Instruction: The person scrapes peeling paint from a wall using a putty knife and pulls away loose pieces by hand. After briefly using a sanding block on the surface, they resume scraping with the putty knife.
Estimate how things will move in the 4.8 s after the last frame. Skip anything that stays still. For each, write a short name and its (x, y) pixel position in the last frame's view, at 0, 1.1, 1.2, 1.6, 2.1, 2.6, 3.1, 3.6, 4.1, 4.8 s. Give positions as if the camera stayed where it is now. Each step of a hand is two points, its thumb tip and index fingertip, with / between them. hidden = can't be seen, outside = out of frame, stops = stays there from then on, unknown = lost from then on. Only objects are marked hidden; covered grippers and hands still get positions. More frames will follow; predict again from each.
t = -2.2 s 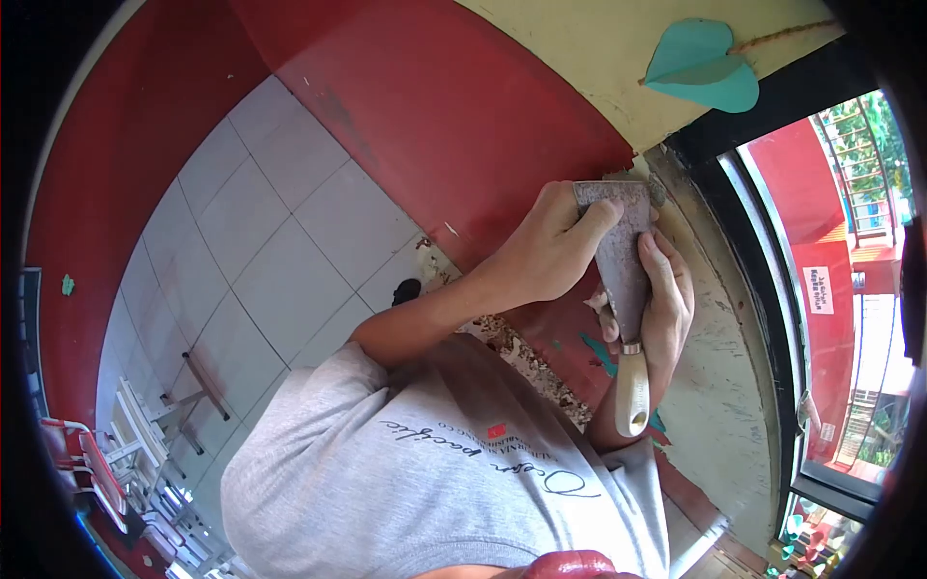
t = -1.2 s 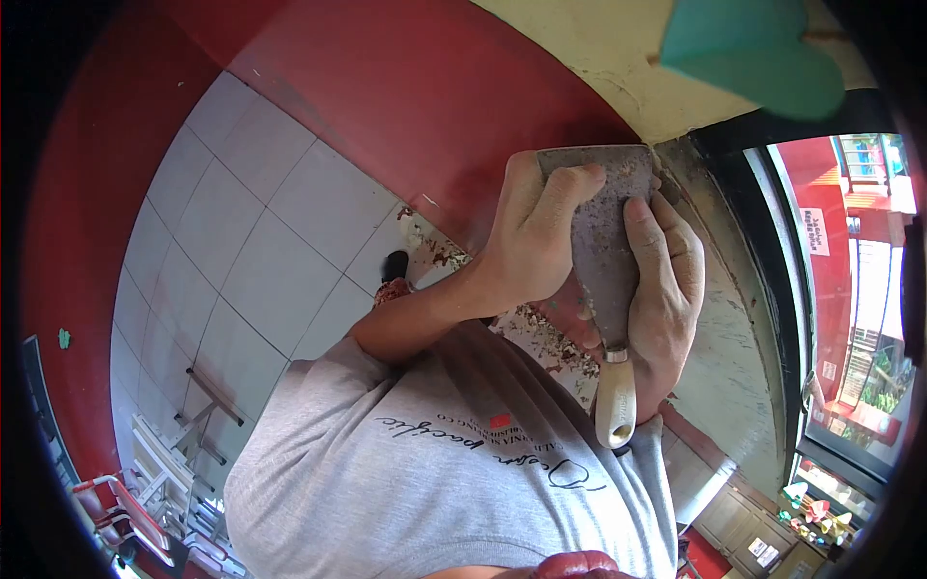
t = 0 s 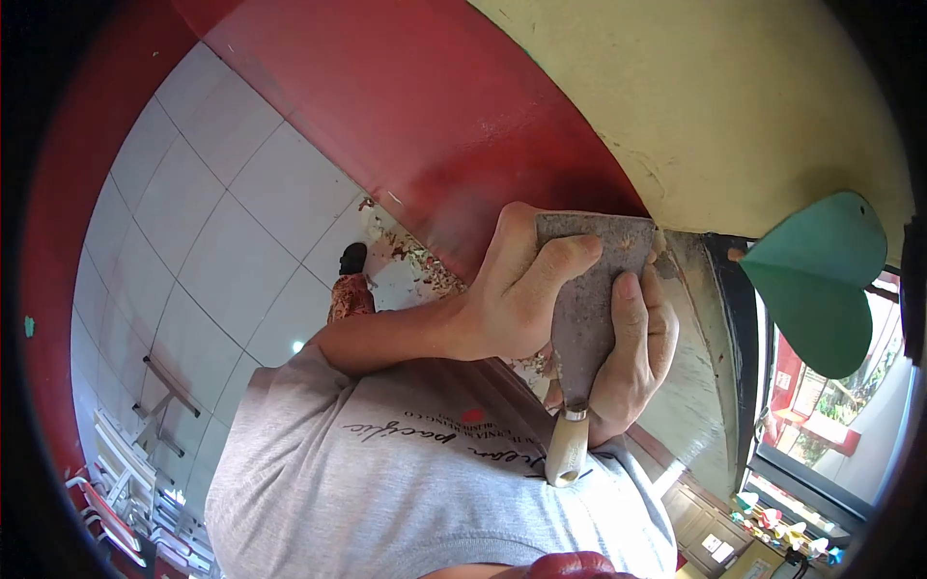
metal putty knife with cream handle: (584, 331) (570, 341) (573, 337) (574, 337) (574, 329) (566, 316) (558, 310) (550, 298) (552, 299) (493, 225)
left hand: (586, 277)/(592, 244) (560, 269)/(578, 242) (563, 255)/(584, 246) (569, 261)/(587, 246) (566, 251)/(590, 255) (554, 238)/(586, 262) (546, 233)/(554, 220) (527, 204)/(559, 195) (546, 234)/(568, 219) (450, 136)/(528, 136)
right hand: (635, 283)/(603, 243) (619, 286)/(580, 251) (625, 280)/(587, 245) (625, 289)/(585, 259) (625, 278)/(590, 257) (620, 263)/(583, 249) (608, 254)/(568, 236) (607, 237)/(555, 223) (600, 234)/(560, 213) (525, 157)/(477, 166)

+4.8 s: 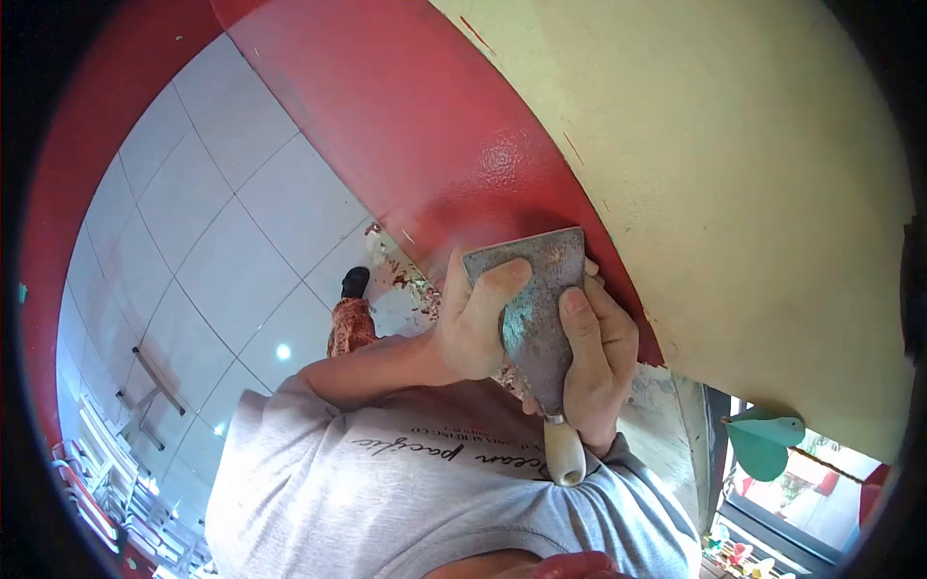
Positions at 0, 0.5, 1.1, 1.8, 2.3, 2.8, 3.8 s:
metal putty knife with cream handle: (542, 342) (557, 400) (581, 400) (574, 381) (569, 374) (576, 388) (560, 354)
left hand: (520, 269)/(576, 260) (561, 318)/(609, 324) (586, 314)/(607, 317) (583, 306)/(609, 325) (568, 301)/(592, 317) (588, 314)/(600, 346) (555, 279)/(606, 292)
right hand: (576, 288)/(530, 281) (609, 368)/(584, 323) (628, 373)/(610, 323) (628, 336)/(586, 314) (624, 337)/(583, 304) (634, 353)/(604, 314) (616, 319)/(571, 296)

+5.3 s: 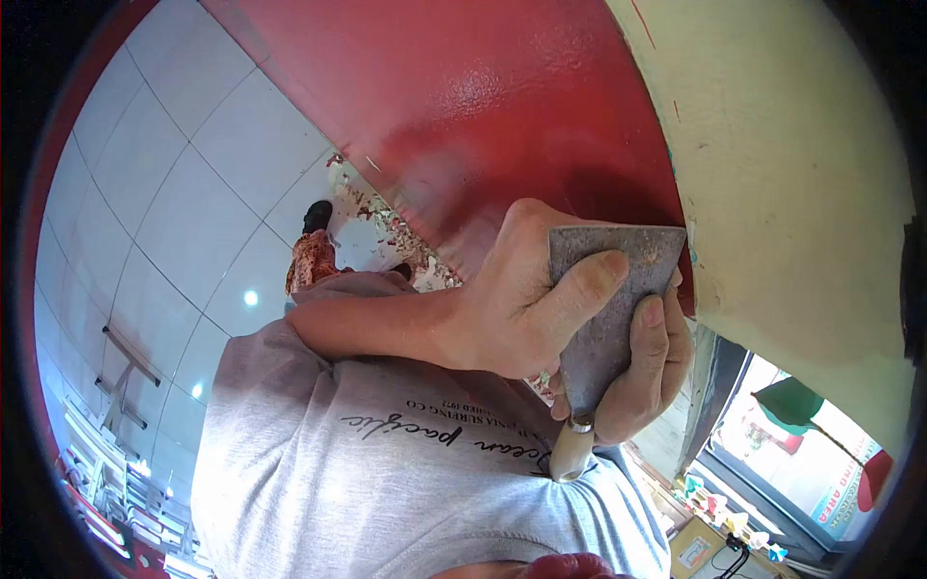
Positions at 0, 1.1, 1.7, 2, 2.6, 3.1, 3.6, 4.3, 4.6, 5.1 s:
metal putty knife with cream handle: (600, 340) (595, 318) (577, 286) (566, 270) (562, 270) (560, 259) (555, 233) (536, 194) (525, 180) (515, 156)
left hand: (616, 258)/(636, 283) (602, 234)/(636, 263) (577, 188)/(626, 217) (559, 158)/(625, 185) (543, 156)/(593, 175) (549, 125)/(611, 169) (553, 114)/(620, 168) (519, 80)/(604, 125) (510, 65)/(595, 104) (494, 67)/(589, 78)
right hand: (667, 296)/(614, 263) (659, 293)/(624, 235) (672, 248)/(603, 224) (652, 224)/(585, 200) (637, 206)/(580, 184) (630, 210)/(558, 204) (637, 154)/(557, 182) (624, 119)/(543, 165) (619, 100)/(537, 146) (593, 74)/(524, 150)

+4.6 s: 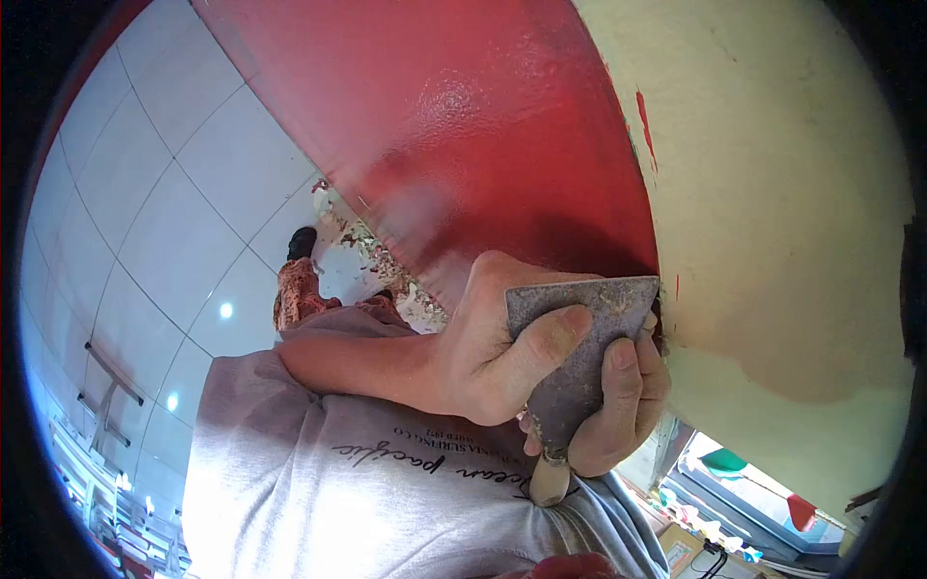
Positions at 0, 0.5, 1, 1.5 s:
metal putty knife with cream handle: (568, 382) (566, 373) (558, 357) (559, 365)
left hand: (575, 311)/(621, 318) (566, 318)/(624, 305) (558, 276)/(624, 274) (565, 276)/(625, 292)
right hand: (640, 329)/(569, 323) (627, 307)/(561, 329) (644, 295)/(557, 301) (639, 302)/(556, 300)

